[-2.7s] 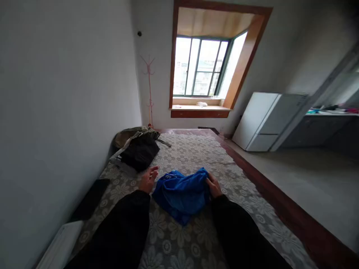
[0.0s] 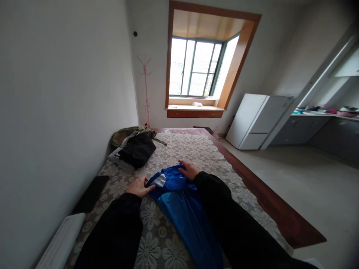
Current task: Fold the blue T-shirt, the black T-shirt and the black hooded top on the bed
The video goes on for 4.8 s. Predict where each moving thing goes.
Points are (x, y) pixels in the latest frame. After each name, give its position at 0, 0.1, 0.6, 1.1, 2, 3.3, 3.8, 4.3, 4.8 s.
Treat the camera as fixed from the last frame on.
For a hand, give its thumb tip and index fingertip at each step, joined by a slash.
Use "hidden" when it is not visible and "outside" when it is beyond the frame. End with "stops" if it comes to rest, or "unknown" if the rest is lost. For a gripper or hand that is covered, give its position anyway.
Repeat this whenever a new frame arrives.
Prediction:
blue T-shirt: (178, 205) (178, 207) (198, 226) outside (186, 225) (181, 234) (183, 232) (179, 234) (171, 231)
left hand: (154, 185)/(149, 183) (151, 189)/(148, 188) (154, 215)/(155, 209) (126, 184)/(124, 166) (153, 262)/(151, 247) unknown
right hand: (180, 169)/(177, 163) (176, 168)/(174, 162) (270, 197)/(261, 192) outside (217, 236)/(210, 213) (167, 187)/(167, 185) (161, 188)/(159, 182) (143, 179)/(145, 180) (139, 176)/(141, 176)

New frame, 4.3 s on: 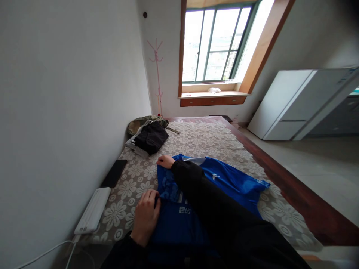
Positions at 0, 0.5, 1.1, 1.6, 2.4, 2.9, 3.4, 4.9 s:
blue T-shirt: (191, 214) (183, 210) (184, 214) (184, 214) (184, 185) (183, 187) (181, 187) (195, 209)
left hand: (158, 198)/(160, 197) (141, 197)/(148, 196) (162, 199)/(161, 185) (198, 198)/(197, 187) (232, 187)/(239, 183) (232, 189)/(239, 183) (232, 194)/(237, 184) (169, 176)/(168, 167)
right hand: (157, 164)/(159, 165) (153, 161)/(155, 161) (151, 173)/(150, 163) (219, 181)/(216, 174) (244, 193)/(250, 177) (245, 201)/(241, 194) (246, 211)/(241, 213) (220, 182)/(215, 174)

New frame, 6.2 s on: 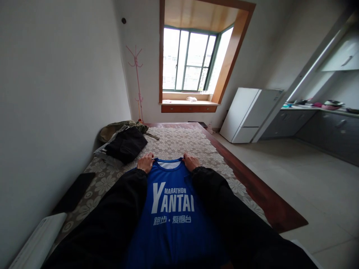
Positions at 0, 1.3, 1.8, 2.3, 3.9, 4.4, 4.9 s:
blue T-shirt: (172, 224) (172, 225) (172, 237) (173, 232) outside outside outside
left hand: (154, 160)/(154, 158) outside outside unknown
right hand: (183, 159)/(183, 158) outside/(204, 266) outside (275, 243)/(263, 219) outside unknown

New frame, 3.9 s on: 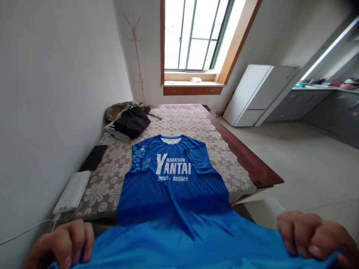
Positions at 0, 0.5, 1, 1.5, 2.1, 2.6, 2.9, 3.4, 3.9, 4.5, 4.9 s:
blue T-shirt: (175, 205) (176, 205) (176, 204) (174, 175) (173, 170) (173, 170) (174, 171) (173, 172) (173, 179) (174, 180) (174, 183)

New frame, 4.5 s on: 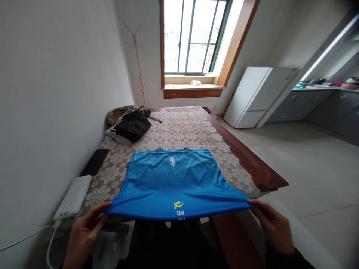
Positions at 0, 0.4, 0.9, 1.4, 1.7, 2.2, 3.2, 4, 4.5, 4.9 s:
blue T-shirt: (175, 184) (176, 187) (176, 174) stops
left hand: (111, 214)/(109, 206) (99, 218)/(100, 219) (129, 158)/(129, 157) (148, 161)/(146, 155) (173, 168)/(173, 158) (149, 173)/(146, 162) (132, 176)/(123, 172) (129, 177)/(122, 171) unknown

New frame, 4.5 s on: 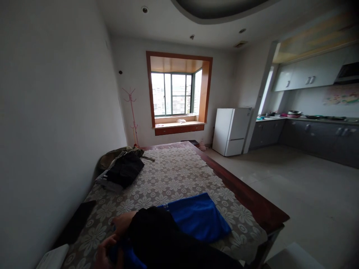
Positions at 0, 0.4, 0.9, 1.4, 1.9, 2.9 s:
blue T-shirt: (174, 221) (174, 222) (172, 222) (186, 221) stops

